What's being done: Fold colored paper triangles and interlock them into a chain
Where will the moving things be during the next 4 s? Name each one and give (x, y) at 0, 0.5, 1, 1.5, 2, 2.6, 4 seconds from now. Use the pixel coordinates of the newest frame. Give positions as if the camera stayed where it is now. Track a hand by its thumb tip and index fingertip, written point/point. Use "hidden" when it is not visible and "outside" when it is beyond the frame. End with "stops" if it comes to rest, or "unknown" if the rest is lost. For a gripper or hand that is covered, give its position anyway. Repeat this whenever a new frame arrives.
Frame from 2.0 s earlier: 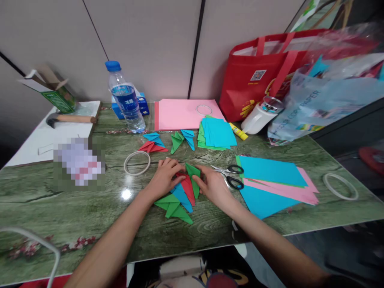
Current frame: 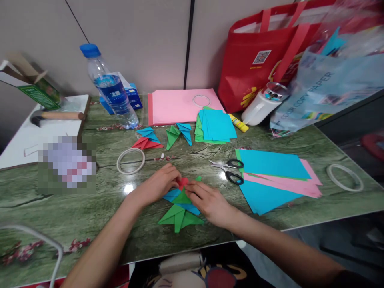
green folded paper triangle: (184, 196) (183, 197) (183, 195) (182, 196) (182, 197) (185, 194) (191, 181)
left hand: (178, 181)/(178, 186) (179, 181)/(176, 189) (178, 183)/(175, 190) (178, 186)/(178, 191) (177, 187)/(177, 192) (177, 189)/(179, 193) (180, 187)/(183, 187)
right hand: (190, 199)/(185, 194) (190, 197)/(186, 196) (190, 197)/(186, 196) (192, 199)/(186, 194) (192, 199)/(187, 195) (192, 198)/(188, 195) (190, 184)/(195, 175)

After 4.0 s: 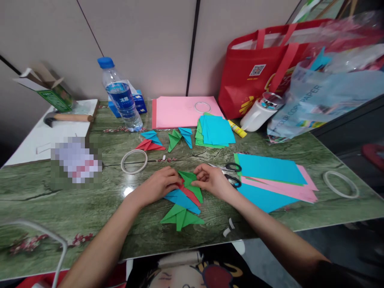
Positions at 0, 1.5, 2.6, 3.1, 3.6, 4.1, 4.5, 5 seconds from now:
left hand: (180, 187)/(183, 188) (181, 179)/(186, 178) (183, 180)/(184, 181) (184, 180)/(184, 183) (184, 179)/(184, 183) (185, 181)/(184, 184) (184, 182)/(184, 186) (184, 184)/(183, 187)
right hand: (190, 184)/(195, 176) (194, 178)/(196, 170) (194, 183)/(196, 179) (195, 185)/(199, 181) (193, 184)/(198, 181) (191, 187)/(197, 181) (191, 188)/(192, 183) (186, 191)/(188, 183)

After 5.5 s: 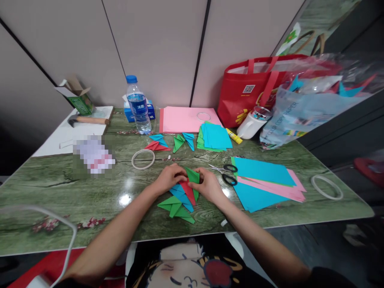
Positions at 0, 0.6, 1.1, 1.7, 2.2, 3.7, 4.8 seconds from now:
chain of folded colored paper triangles: (181, 197) (181, 196) (180, 198) (183, 203) (184, 203) (188, 187) (185, 184)
green folded paper triangle: (194, 178) (194, 177) (194, 183) (192, 185) (192, 184) (183, 168) (173, 172)
left hand: (185, 178)/(187, 179) (185, 176)/(185, 178) (186, 179)/(187, 180) (191, 190)/(185, 186) (192, 203)/(187, 188) (179, 180)/(181, 172) (175, 184)/(180, 174)
right hand: (189, 184)/(191, 176) (189, 182)/(191, 172) (196, 178)/(194, 172) (195, 187)/(190, 179) (197, 188)/(192, 176) (200, 204)/(197, 190) (204, 190)/(190, 181)

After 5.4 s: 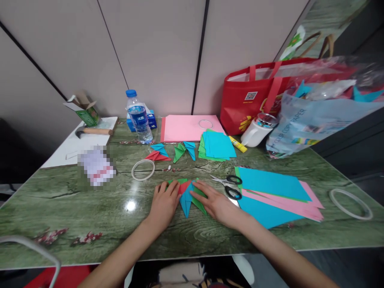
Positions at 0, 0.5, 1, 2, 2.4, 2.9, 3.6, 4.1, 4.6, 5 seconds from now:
green folded paper triangle: (175, 182) (176, 182) (170, 186) (170, 186) (167, 186) (171, 184) stops
red folded paper triangle: (157, 156) (157, 156) (158, 157) (155, 153) (155, 155) (159, 155) (159, 156) (150, 154) (145, 154) (156, 157)
blue folded paper triangle: (190, 149) (190, 149) (190, 149) (190, 149) (190, 149) (190, 149) (189, 147) (182, 138) (163, 160) (176, 159)
left hand: (179, 194)/(180, 186) (180, 190)/(181, 182) (153, 163)/(156, 157) (150, 157)/(153, 158) (152, 160)/(155, 160) (155, 160)/(157, 160) (168, 169)/(169, 170) (167, 162)/(165, 156) (165, 162)/(163, 153) (156, 158)/(155, 158)
right hand: (205, 203)/(190, 194) (207, 202)/(192, 190) (223, 185)/(216, 178) (200, 180)/(192, 176) (179, 193)/(170, 188) (190, 165)/(186, 160) (192, 155)/(194, 150) (188, 147)/(189, 145) (172, 168)/(173, 162) (184, 168)/(186, 164)

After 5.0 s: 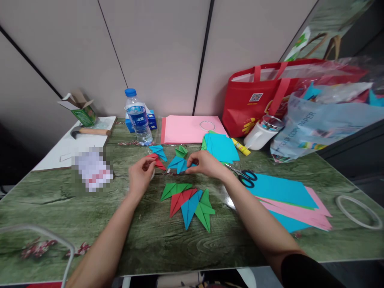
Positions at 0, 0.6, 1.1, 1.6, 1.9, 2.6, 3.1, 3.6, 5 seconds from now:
blue folded paper triangle: (179, 164) (182, 166) (189, 168) stops
white tape roll: (138, 171) (140, 166) (164, 158) (177, 163) (177, 162) (192, 179) (194, 178) (196, 182) (197, 179)
black-handled scissors: (244, 176) (244, 176) (240, 173) (240, 170) (246, 156) (212, 173) (214, 176) (212, 182) (213, 174)
left hand: (157, 161)/(156, 161) (142, 169)/(141, 173) (164, 168)/(165, 162) (171, 172)/(176, 168) (175, 174)/(178, 167) (184, 188)/(189, 197) (187, 189)/(193, 191) (186, 190)/(192, 197) (188, 190)/(189, 194)
right hand: (186, 172)/(188, 169) (192, 191)/(186, 181) (244, 170)/(240, 167) (247, 174)/(243, 167) (246, 158)/(245, 146) (201, 178)/(206, 166) (205, 176)/(208, 165) (207, 178)/(208, 170) (201, 176)/(206, 170)

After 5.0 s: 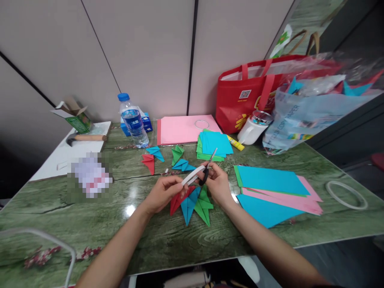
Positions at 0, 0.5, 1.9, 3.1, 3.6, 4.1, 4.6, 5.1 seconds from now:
white tape roll: (193, 176) (192, 177) (175, 158) (189, 168) (187, 173) (187, 164) (184, 173) (193, 171)
black-handled scissors: (207, 170) (207, 170) (206, 193) (206, 193) (206, 180) (204, 191) (205, 194) (204, 195)
left hand: (185, 187)/(187, 191) (184, 187)/(186, 189) (171, 174)/(164, 165) (185, 183)/(185, 186) (187, 187)/(187, 171) (183, 186)/(180, 176) (181, 184)/(179, 180) (183, 198)/(184, 185)
right hand: (197, 173)/(202, 167) (198, 174)/(202, 167) (205, 195)/(194, 191) (216, 219)/(194, 197) (213, 186)/(190, 169) (213, 197)/(195, 196) (218, 196)/(198, 200) (214, 197)/(195, 201)

